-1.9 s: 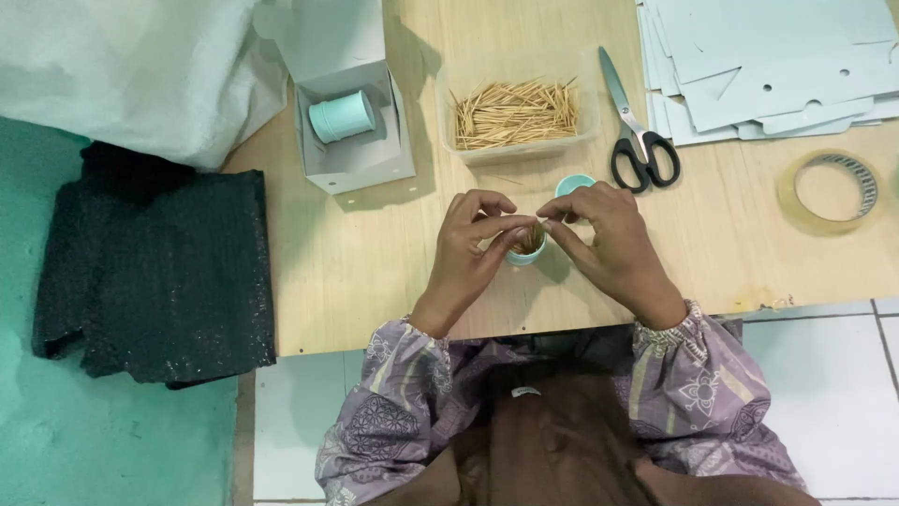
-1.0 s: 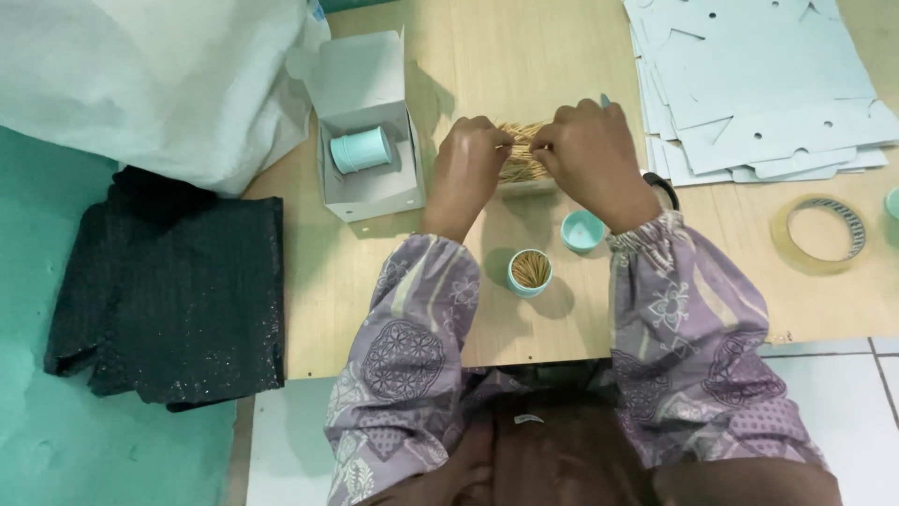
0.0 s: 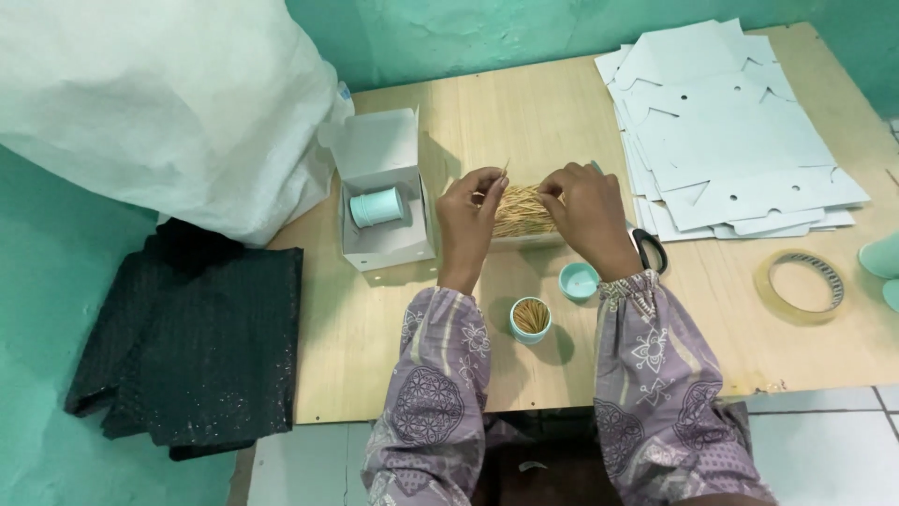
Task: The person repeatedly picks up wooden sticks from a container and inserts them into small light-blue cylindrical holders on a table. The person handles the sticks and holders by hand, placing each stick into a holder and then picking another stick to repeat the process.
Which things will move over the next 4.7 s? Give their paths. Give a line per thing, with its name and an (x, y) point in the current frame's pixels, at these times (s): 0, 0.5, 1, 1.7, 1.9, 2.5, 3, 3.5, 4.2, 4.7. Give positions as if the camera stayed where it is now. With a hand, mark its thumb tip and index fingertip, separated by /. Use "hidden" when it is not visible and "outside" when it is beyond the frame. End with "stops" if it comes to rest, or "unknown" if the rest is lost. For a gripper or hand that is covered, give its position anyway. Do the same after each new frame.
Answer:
small bunch of wooden toothpicks: (504, 173) (518, 165) (520, 169) (509, 178) (505, 182) (507, 186) (510, 190) (507, 184) (505, 195) (508, 198)
left hand: (505, 182)/(502, 174) (500, 181)/(495, 164) (510, 184)/(500, 164) (500, 178)/(483, 155) (506, 181)/(481, 152) (509, 183)/(490, 157) (515, 186)/(499, 161) (516, 187)/(496, 156) (499, 180)/(482, 156) (503, 181)/(488, 154)
right hand: (540, 199)/(545, 195) (547, 173)/(550, 175) (537, 174)/(537, 176) (523, 191)/(525, 191) (518, 196)/(520, 195) (523, 203)/(516, 195) (516, 202)/(512, 197) (512, 199)/(508, 197) (510, 210)/(511, 200) (514, 215)/(515, 203)

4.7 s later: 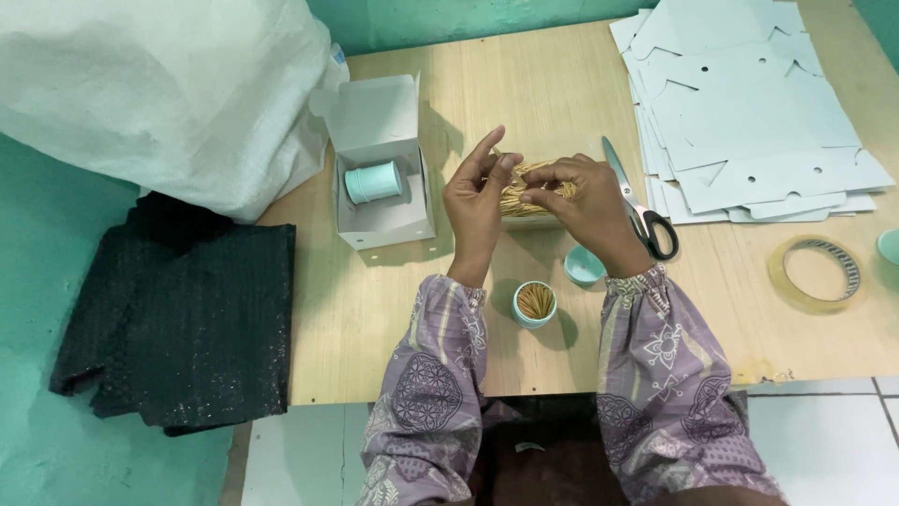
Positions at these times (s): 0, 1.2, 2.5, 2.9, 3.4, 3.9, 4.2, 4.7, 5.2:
small bunch of wooden toothpicks: (515, 176) (530, 179) (549, 304) hidden hidden hidden hidden hidden hidden
single wooden toothpick: hidden hidden (529, 256) (529, 256) (524, 248) (513, 240) (505, 235) (491, 226) (518, 176)
single wooden toothpick: hidden hidden (577, 321) (570, 318) hidden hidden hidden (574, 301) (563, 287)
left hand: (511, 158)/(496, 127) (533, 170)/(527, 146) (547, 295)/(552, 288) (518, 269)/(524, 259) (515, 253)/(514, 250) (503, 251)/(497, 260) (499, 263)/(492, 266) (500, 234)/(493, 230) (518, 181)/(520, 175)
right hand: (522, 195)/(523, 181) (531, 187)/(526, 186) (577, 306)/(579, 302) (577, 328)/(583, 325) (580, 303)/(588, 307) (572, 309)/(590, 310) (578, 311)/(595, 307) (588, 307)/(592, 305) (581, 292)/(580, 290)

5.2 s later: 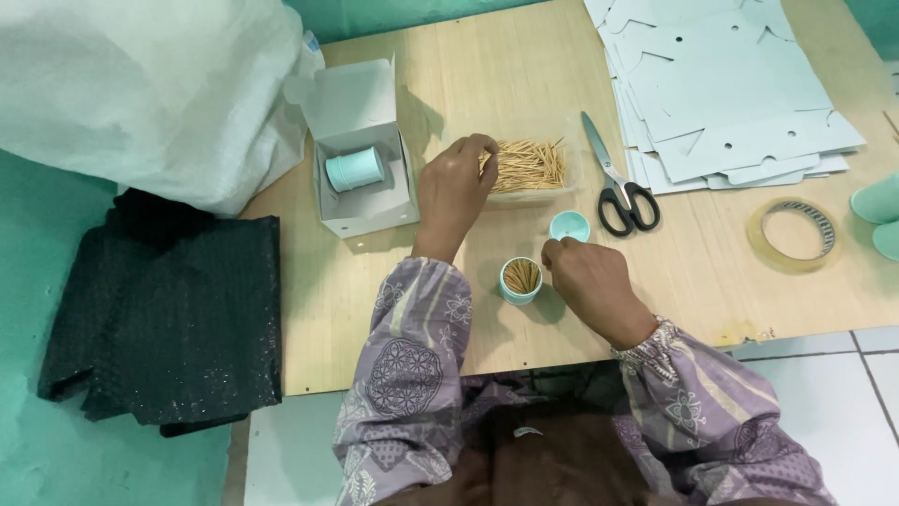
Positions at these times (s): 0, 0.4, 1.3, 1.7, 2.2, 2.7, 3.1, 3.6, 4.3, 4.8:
small bunch of wooden toothpicks: hidden hidden (477, 160) (483, 160) (504, 133) (498, 137) (497, 133) (495, 134) (480, 135) (488, 143)
left hand: (489, 160)/(490, 153) (474, 162)/(479, 151) (473, 166)/(473, 152) (474, 165)/(479, 153) (488, 134)/(461, 98) (500, 139)/(492, 107) (489, 136)/(473, 100) (500, 144)/(494, 112) (473, 128)/(455, 100) (496, 133)/(479, 104)
right hand: (557, 266)/(557, 265) (558, 270)/(554, 264) (507, 176)/(515, 172) (506, 171)/(520, 172) (519, 150)/(522, 147) (506, 156)/(507, 157) (517, 141)/(519, 134) (504, 139)/(501, 126) (491, 157)/(493, 133) (492, 155)/(497, 147)

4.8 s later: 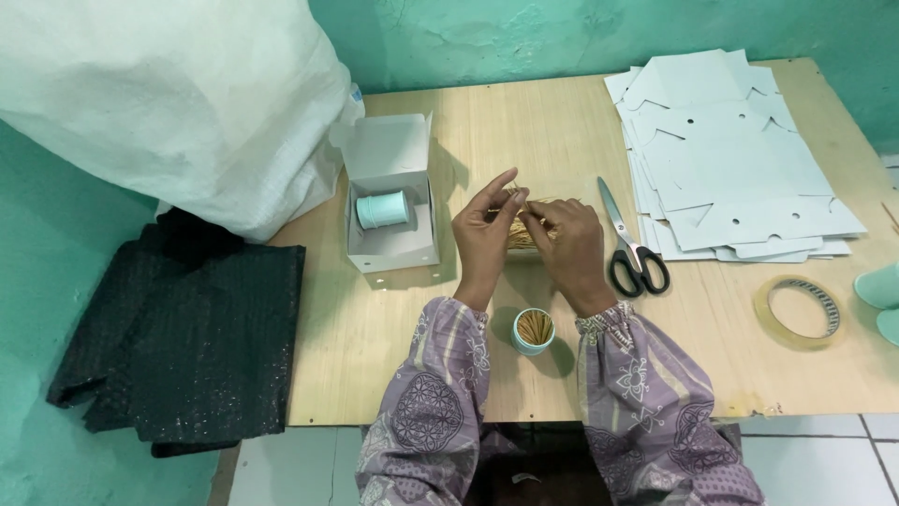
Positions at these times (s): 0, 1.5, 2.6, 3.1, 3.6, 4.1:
small bunch of wooden toothpicks: (517, 204) (532, 219) (553, 333) hidden hidden hidden
left hand: (526, 196)/(512, 169) (529, 200)/(524, 177) (548, 327)/(556, 316) (542, 317)/(550, 306) (512, 215)/(527, 189) (531, 212)/(530, 189)
right hand: (520, 215)/(525, 208) (529, 243)/(530, 223) (557, 325)/(556, 320) (561, 308)/(563, 300) (528, 236)/(536, 232) (543, 212)/(546, 209)

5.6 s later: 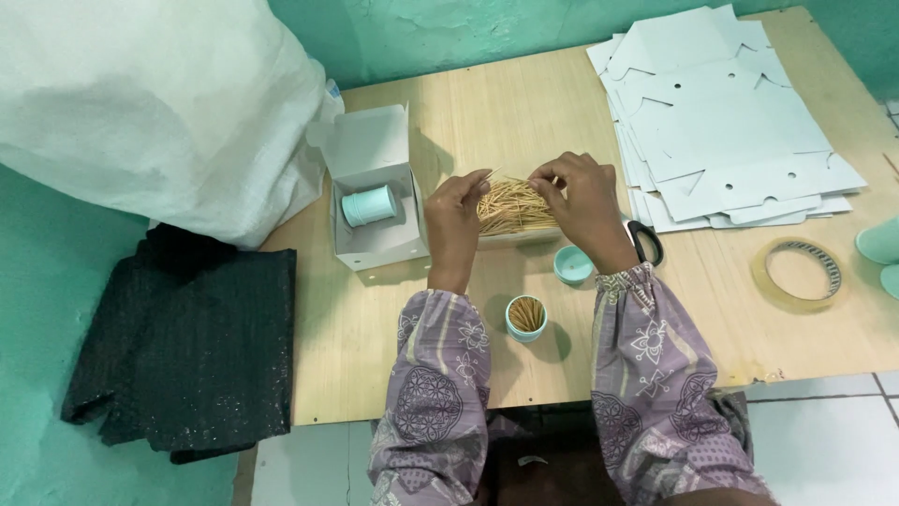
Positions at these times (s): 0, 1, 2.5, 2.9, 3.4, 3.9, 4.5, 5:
small bunch of wooden toothpicks: (506, 179) (504, 170) (503, 174) (495, 175) (482, 181) (490, 184) (510, 199) (536, 311)
left hand: (482, 182)/(488, 169) (504, 176)/(500, 165) (510, 185)/(509, 169) (501, 177)/(509, 167) (469, 172)/(450, 146) (486, 177)/(471, 152) (516, 190)/(513, 172) (539, 301)/(540, 288)
right hand: (530, 182)/(531, 183) (508, 183)/(508, 178) (507, 184)/(493, 152) (500, 185)/(487, 181) (501, 200)/(491, 185) (500, 194)/(495, 187) (500, 215)/(501, 215) (536, 312)/(537, 306)

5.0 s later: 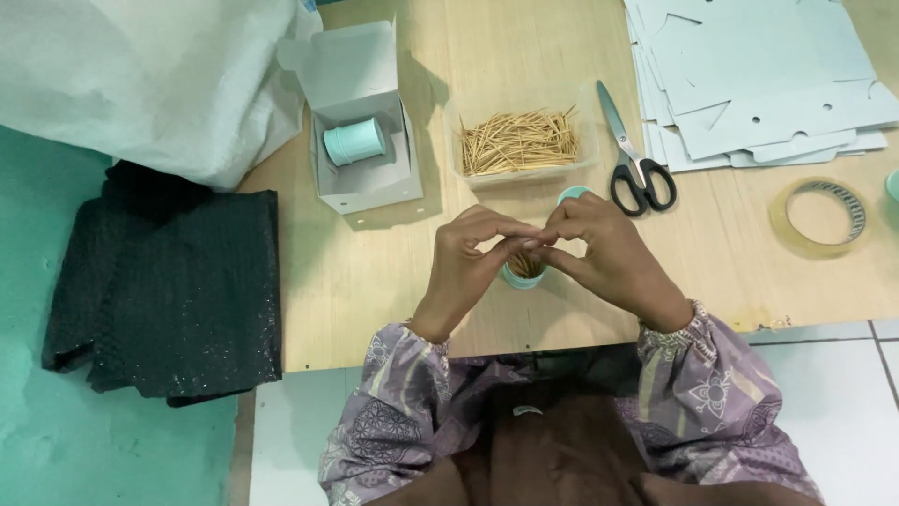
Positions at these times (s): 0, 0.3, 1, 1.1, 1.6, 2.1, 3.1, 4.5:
small bunch of wooden toothpicks: hidden hidden hidden hidden hidden (508, 118) (507, 99) (500, 94)
left hand: (535, 241)/(537, 227) (529, 251)/(533, 243) (517, 174)/(520, 163) (506, 145)/(510, 134) (496, 145)/(503, 144) (509, 112)/(504, 80) (512, 99)/(499, 66) (512, 92)/(481, 51)
right hand: (531, 254)/(532, 247) (542, 250)/(542, 241) (552, 172)/(555, 168) (548, 146)/(554, 137) (536, 139)/(543, 138) (536, 124)/(538, 121) (512, 101)/(510, 103) (502, 108)/(499, 103)

